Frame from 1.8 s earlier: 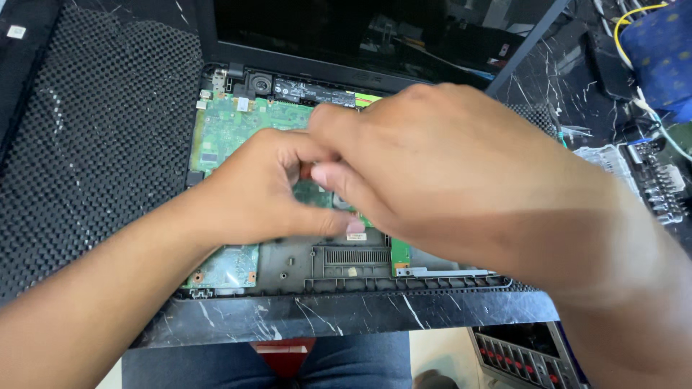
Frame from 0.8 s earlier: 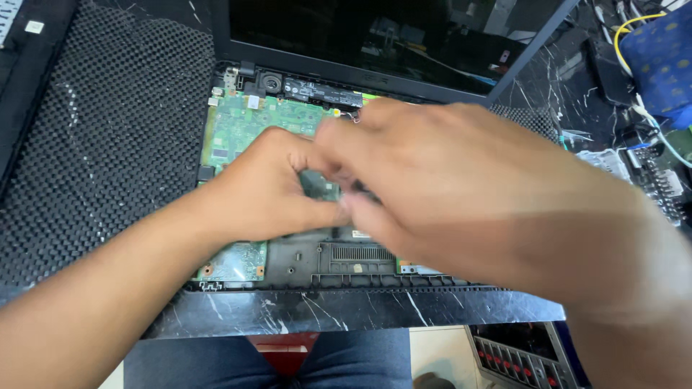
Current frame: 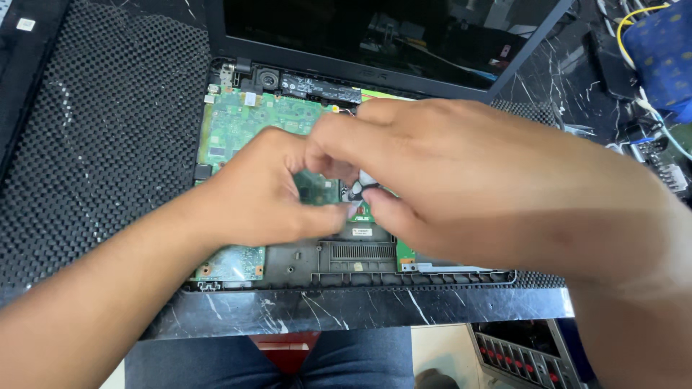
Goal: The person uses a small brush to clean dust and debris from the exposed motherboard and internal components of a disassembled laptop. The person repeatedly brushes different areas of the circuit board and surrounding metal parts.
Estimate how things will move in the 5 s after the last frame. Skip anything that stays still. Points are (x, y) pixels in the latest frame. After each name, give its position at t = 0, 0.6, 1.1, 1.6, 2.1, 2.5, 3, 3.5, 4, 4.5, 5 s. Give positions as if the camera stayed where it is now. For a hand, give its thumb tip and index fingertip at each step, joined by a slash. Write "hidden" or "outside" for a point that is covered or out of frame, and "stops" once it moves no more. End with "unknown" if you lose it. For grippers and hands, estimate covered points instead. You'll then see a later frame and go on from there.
gray and black precision screwdriver: (362, 187) (355, 193) (351, 199) (347, 199) (362, 194) (394, 180) (435, 162) (418, 159) (419, 158) (446, 144) (433, 149)
left hand: (350, 208)/(347, 192) (341, 211)/(337, 196) (365, 233)/(329, 198) (362, 228)/(361, 200) (363, 219)/(356, 209) (354, 217)/(358, 205) (342, 223)/(363, 174) (351, 179)/(353, 155) (345, 156)/(353, 151) (320, 130)/(319, 131) (322, 142)/(318, 138)
right hand: (393, 193)/(331, 177) (365, 204)/(328, 180) (358, 203)/(353, 194) (345, 175)/(372, 173) (364, 209)/(353, 191) (349, 191)/(348, 174) (452, 176)/(436, 157) (432, 172)/(435, 161) (430, 171)/(432, 164) (458, 158)/(472, 144) (447, 161)/(458, 147)

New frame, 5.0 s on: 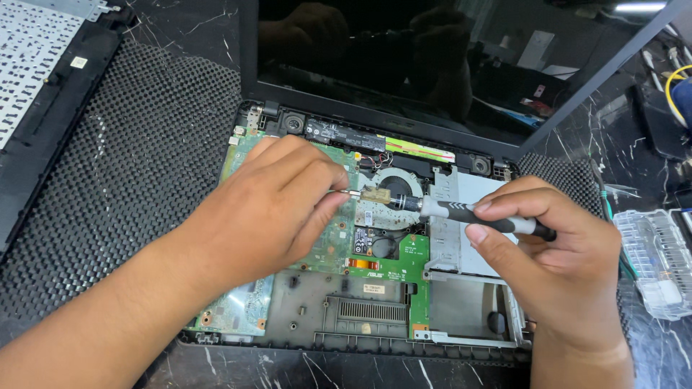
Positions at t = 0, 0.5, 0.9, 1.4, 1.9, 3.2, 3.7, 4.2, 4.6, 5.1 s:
gray and black precision screwdriver: (458, 212) (447, 217) (444, 221) (437, 227) (533, 223) (488, 215) (475, 208) (482, 206) (489, 209) (463, 225)
left hand: (341, 198)/(337, 194) (338, 198)/(325, 200) (336, 199)/(324, 201) (311, 181)/(308, 215) (340, 216)/(343, 177) (339, 212)/(335, 182) (351, 211)/(346, 189) (462, 231)/(445, 215) (462, 233)/(465, 220) (469, 256)/(439, 228)
right hand: (473, 226)/(486, 214) (462, 228)/(472, 221) (460, 230)/(463, 223) (453, 240)/(455, 237) (536, 229)/(547, 221) (499, 233)/(485, 211) (487, 223)/(466, 210) (518, 233)/(460, 193) (494, 238)/(467, 209) (467, 194)/(470, 172)

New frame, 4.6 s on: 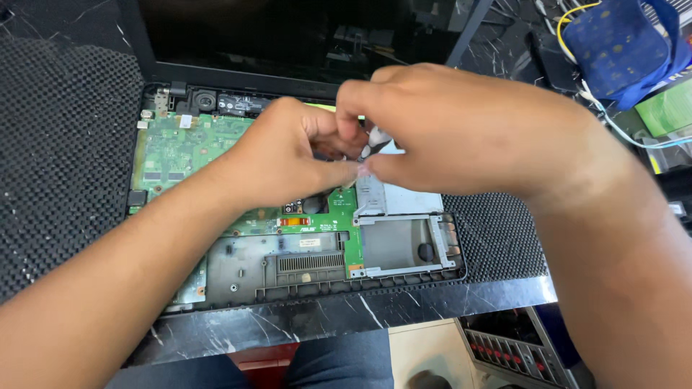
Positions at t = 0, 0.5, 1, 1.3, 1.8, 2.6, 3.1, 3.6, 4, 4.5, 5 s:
gray and black precision screwdriver: (374, 143) (360, 162) (368, 143) (369, 142) (363, 155) (367, 144) (364, 150) (352, 166) (361, 146) (379, 133) (355, 134)
left hand: (365, 172)/(365, 160) (380, 194)/(350, 174) (354, 178)/(363, 179) (351, 180)/(369, 172) (358, 179)/(348, 189) (350, 175)/(366, 144) (362, 182)/(374, 162) (370, 186)/(358, 171) (362, 171)/(353, 163) (356, 178)/(367, 154) (279, 167)/(290, 139)
right hand: (381, 166)/(358, 146) (354, 132)/(357, 115) (355, 152)/(345, 137) (348, 144)/(345, 129) (378, 165)/(329, 144) (335, 164)/(348, 123) (384, 160)/(345, 142) (352, 156)/(342, 134) (379, 154)/(354, 151) (366, 146)/(377, 150) (368, 128)/(374, 130)

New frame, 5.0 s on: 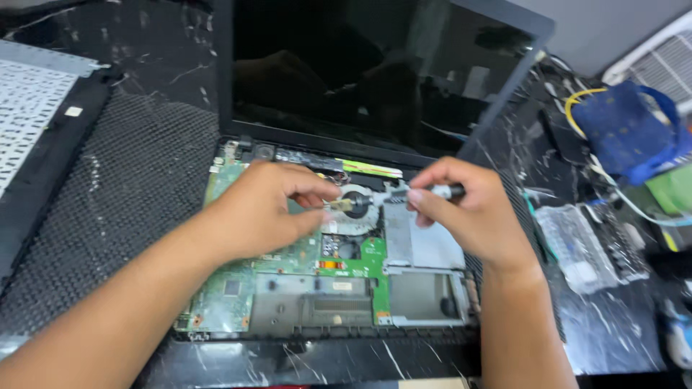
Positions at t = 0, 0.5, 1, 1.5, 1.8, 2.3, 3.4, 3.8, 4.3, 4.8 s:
gray and black precision screwdriver: (398, 197) (399, 212) (399, 215) (400, 209) (398, 209) (401, 211) (405, 208) (403, 210) (403, 215) (397, 217)
left hand: (330, 219)/(341, 195) (333, 217)/(340, 202) (333, 221)/(349, 202) (323, 202)/(327, 201) (324, 203)/(324, 198) (336, 201)/(340, 192) (330, 204)/(326, 197) (331, 206)/(323, 203) (328, 202)/(325, 198) (321, 205)/(318, 202)
right hand: (410, 193)/(415, 194) (413, 218)/(419, 209) (418, 213)/(420, 210) (415, 214)/(417, 206) (412, 215)/(416, 209) (413, 215)/(419, 211) (416, 213)/(420, 207) (414, 217)/(419, 207) (410, 227)/(422, 211) (407, 228)/(418, 214)

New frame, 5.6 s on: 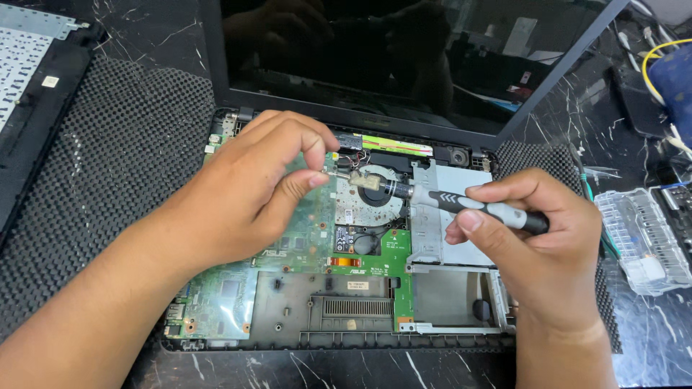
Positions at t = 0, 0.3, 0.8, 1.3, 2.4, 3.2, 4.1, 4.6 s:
gray and black precision screwdriver: (447, 201) (451, 203) (448, 203) (466, 203) (505, 243) (495, 240) (493, 242) (490, 236)
left hand: (316, 176)/(313, 175) (318, 178)/(314, 177) (314, 171)/(313, 180) (332, 177)/(329, 183) (333, 210)/(336, 179) stops
right hand: (461, 215)/(475, 202) (465, 216)/(480, 202) (458, 214)/(474, 202) (483, 208)/(492, 198) (514, 250)/(516, 250) (508, 248)/(506, 246) (504, 244)/(506, 247) (506, 261)/(496, 228)

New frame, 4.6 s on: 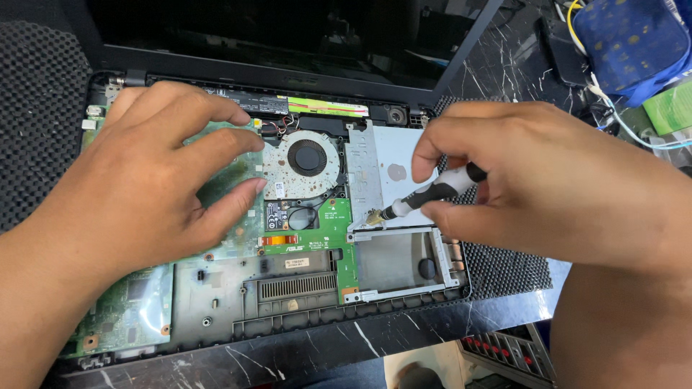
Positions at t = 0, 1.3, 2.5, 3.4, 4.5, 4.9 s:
gray and black precision screwdriver: (425, 196) (428, 190) (421, 184) (395, 90) outside outside
left hand: (255, 184)/(253, 148) (407, 225)/(403, 198) (423, 227)/(418, 144) (124, 72)/(142, 38) (85, 65)/(84, 38) (63, 40)/(75, 35)
right hand: (442, 219)/(430, 186) (443, 212)/(399, 177) (396, 195)/(398, 155) (385, 101)/(394, 59) outside outside

